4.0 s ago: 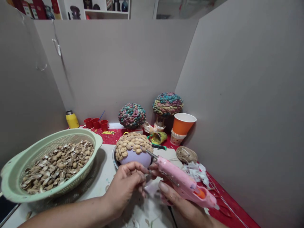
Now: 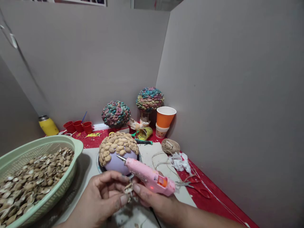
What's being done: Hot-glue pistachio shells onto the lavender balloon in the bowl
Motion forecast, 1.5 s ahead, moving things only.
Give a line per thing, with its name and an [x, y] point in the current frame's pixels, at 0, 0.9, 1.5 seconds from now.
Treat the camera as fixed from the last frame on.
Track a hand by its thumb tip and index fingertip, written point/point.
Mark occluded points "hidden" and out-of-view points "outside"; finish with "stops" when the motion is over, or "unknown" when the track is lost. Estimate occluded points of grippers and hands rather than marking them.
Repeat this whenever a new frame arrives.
left hand: [131, 195]/[127, 183] [128, 201]/[123, 190] [124, 193]/[118, 185]
right hand: [134, 185]/[139, 195] [133, 193]/[132, 207] [133, 195]/[135, 203]

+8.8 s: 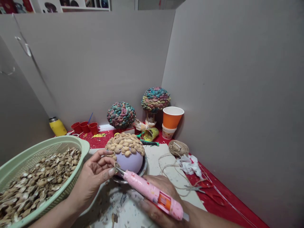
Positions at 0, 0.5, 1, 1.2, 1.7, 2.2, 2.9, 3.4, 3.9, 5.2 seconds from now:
pink hot glue gun: [152, 193] [151, 192] [150, 191] [150, 191] [150, 191] [151, 190] [151, 190] [130, 221] [118, 210] [118, 210]
pistachio shell: [116, 167] [116, 166] [115, 164] [114, 163] [113, 162] [113, 163] [110, 163] [109, 159] [114, 159] hidden
left hand: [115, 169]/[110, 155] [114, 168]/[109, 154] [113, 165]/[108, 152] [112, 165]/[107, 151] [111, 164]/[106, 151] [111, 164]/[106, 151] [108, 162]/[104, 148] [109, 163]/[104, 157] [113, 166]/[117, 163] [119, 164]/[124, 160]
right hand: [141, 203]/[144, 204] [140, 203]/[152, 206] [139, 201]/[152, 204] [140, 200]/[152, 205] [139, 200]/[151, 203] [139, 198]/[153, 201] [139, 201]/[150, 204] outside/[138, 219] [134, 165]/[132, 163] [129, 145]/[122, 139]

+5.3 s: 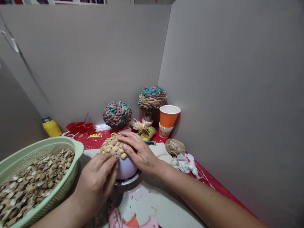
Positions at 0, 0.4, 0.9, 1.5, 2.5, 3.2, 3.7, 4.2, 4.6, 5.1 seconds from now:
left hand: [113, 166]/[118, 160] [105, 147]/[109, 139] [109, 149]/[111, 139] [110, 151]/[112, 140] stops
right hand: [124, 146]/[117, 140] [123, 152]/[118, 145] [120, 164]/[113, 163] [120, 164]/[113, 164] [116, 166]/[113, 165] [120, 162]/[117, 164] [120, 164]/[116, 165] stops

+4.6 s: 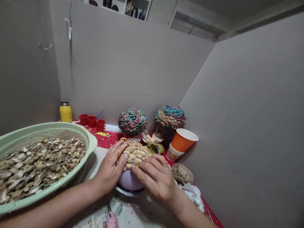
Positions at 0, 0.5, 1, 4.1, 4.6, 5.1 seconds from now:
pink hot glue gun: [112, 222] [112, 222] [112, 222] [112, 222] [137, 215] [164, 208]

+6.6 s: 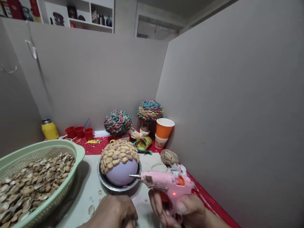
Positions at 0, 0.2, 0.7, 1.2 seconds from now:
pink hot glue gun: [167, 184] [166, 181] [166, 171] [165, 169]
left hand: [124, 218]/[134, 221] [128, 211]/[127, 227] [127, 206]/[133, 210] [115, 192]/[120, 199]
right hand: [181, 212]/[161, 216] [176, 209]/[159, 208] [161, 183]/[161, 191] [159, 179]/[159, 187]

